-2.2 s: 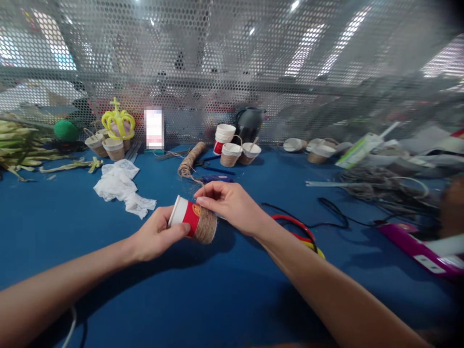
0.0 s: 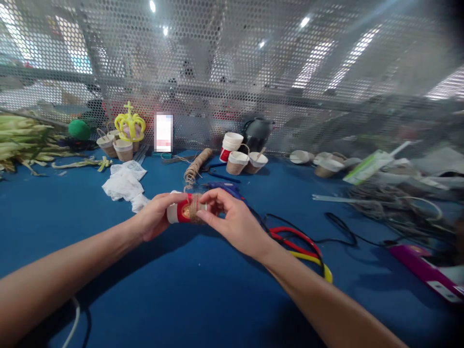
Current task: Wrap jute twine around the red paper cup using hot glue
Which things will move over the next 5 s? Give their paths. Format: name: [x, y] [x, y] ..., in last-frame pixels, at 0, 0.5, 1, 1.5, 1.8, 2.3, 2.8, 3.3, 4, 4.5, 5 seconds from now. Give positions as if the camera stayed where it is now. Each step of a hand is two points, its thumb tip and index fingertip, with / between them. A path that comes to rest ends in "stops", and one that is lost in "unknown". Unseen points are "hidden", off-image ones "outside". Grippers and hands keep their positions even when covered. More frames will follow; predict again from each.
red paper cup partly wrapped in twine: [186, 208] [187, 211] [190, 219] stops
blue hot glue gun: [231, 190] [231, 190] [229, 186] [242, 209] [237, 215] [236, 221] [233, 225] [234, 225] [235, 220] [236, 218] [236, 213]
left hand: [189, 195]/[198, 201] [189, 201]/[188, 210] [187, 209]/[187, 221] [187, 207]/[188, 220] [187, 207]/[189, 220] [187, 208]/[189, 221] [189, 208]/[193, 220] [188, 209]/[192, 220] [188, 208]/[192, 220] [187, 208]/[189, 221] [186, 209]/[182, 222]
right hand: [201, 211]/[203, 204] [238, 180]/[232, 181] [228, 194]/[230, 190] [232, 225]/[239, 230] [229, 228]/[250, 249] [230, 233]/[242, 245] [229, 236]/[239, 244] [230, 235]/[235, 240] [230, 234]/[240, 242] [230, 231]/[249, 248] [229, 225]/[252, 248]

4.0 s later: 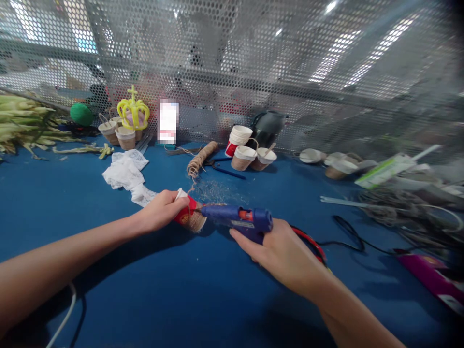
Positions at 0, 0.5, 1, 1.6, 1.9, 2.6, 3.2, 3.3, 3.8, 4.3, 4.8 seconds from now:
red paper cup partly wrapped in twine: [190, 214] [190, 213] [190, 214] [191, 214] [190, 214] [189, 213] [190, 213] [191, 214] [191, 214] [190, 210] [180, 206]
blue hot glue gun: [241, 217] [242, 215] [242, 210] [241, 207] [241, 215] [237, 223] [240, 217] [241, 214] [238, 207] [248, 185] [239, 184]
jute twine strand: [193, 187] [192, 186] [192, 186] [192, 186] [192, 186] [192, 186] [192, 186] [192, 185] [192, 186] [191, 184] [183, 182]
left hand: [190, 201]/[193, 213] [188, 201]/[189, 214] [187, 202]/[182, 215] [186, 202]/[178, 213] [188, 202]/[185, 214] [187, 203]/[194, 213] [188, 202]/[191, 213] [188, 201]/[188, 214] [187, 202]/[180, 213] [186, 198]/[180, 209] [177, 195]/[170, 206]
right hand: [232, 231]/[242, 240] [232, 227]/[251, 247] [231, 222]/[255, 248] [232, 220]/[255, 245] [232, 228]/[255, 252] [230, 235]/[241, 245] [231, 230]/[247, 245] [233, 226]/[251, 246] [229, 218]/[249, 244] [240, 194]/[244, 199] [239, 180]/[248, 191]

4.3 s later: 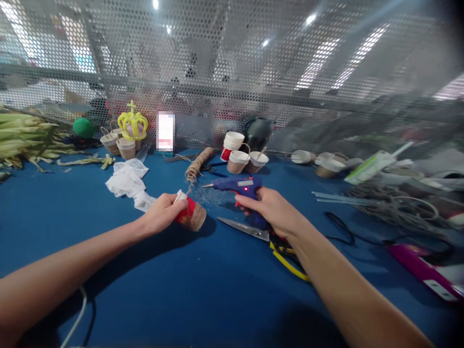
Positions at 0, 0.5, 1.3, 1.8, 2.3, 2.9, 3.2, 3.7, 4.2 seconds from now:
red paper cup partly wrapped in twine: [190, 213] [180, 209] [184, 224] [185, 230] stops
jute twine strand: [190, 189] [182, 186] [196, 204] [194, 207] [194, 205] [193, 200] stops
left hand: [185, 201]/[180, 212] [178, 198]/[172, 209] [181, 217]/[184, 219] [183, 221]/[185, 225] [183, 223]/[184, 226] stops
right hand: [234, 195]/[239, 200] [234, 182]/[243, 193] [195, 193]/[196, 198] [193, 200]/[195, 202] [192, 203]/[192, 207] [190, 207]/[191, 212] stops

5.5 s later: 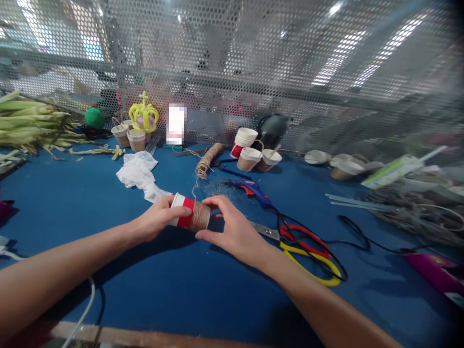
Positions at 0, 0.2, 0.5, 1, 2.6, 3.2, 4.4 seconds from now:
red paper cup partly wrapped in twine: [191, 214] [193, 220] [197, 226] [197, 227] [197, 267] [196, 220] [199, 232]
jute twine strand: [195, 190] [200, 193] [203, 197] [204, 198] [202, 201] [188, 185] [188, 187]
left hand: [194, 211]/[194, 211] [196, 219]/[196, 219] [198, 227]/[195, 228] [198, 231]/[195, 232] [207, 248]/[197, 265] [198, 207]/[200, 215] [200, 215]/[197, 235]
right hand: [198, 229]/[201, 204] [208, 210]/[203, 206] [203, 208]/[199, 211] [201, 210]/[203, 212] [191, 165]/[189, 166] [205, 180]/[204, 192] [248, 187]/[249, 187]

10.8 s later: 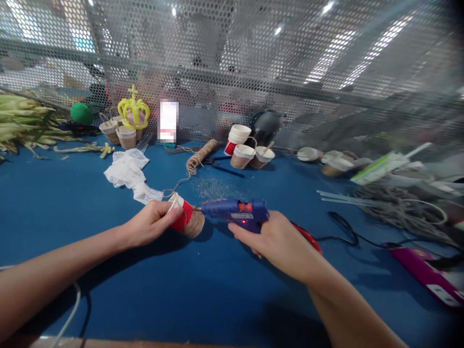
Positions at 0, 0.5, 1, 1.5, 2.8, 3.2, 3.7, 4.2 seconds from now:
blue hot glue gun: [239, 211] [239, 212] [240, 216] [239, 212] [239, 219] [237, 221] [238, 211] [235, 208]
right hand: [230, 225]/[251, 239] [230, 224]/[251, 237] [231, 231]/[253, 241] [230, 225]/[251, 240] [230, 234]/[255, 243] [229, 236]/[254, 246] [229, 223]/[249, 236] [226, 219]/[241, 232]

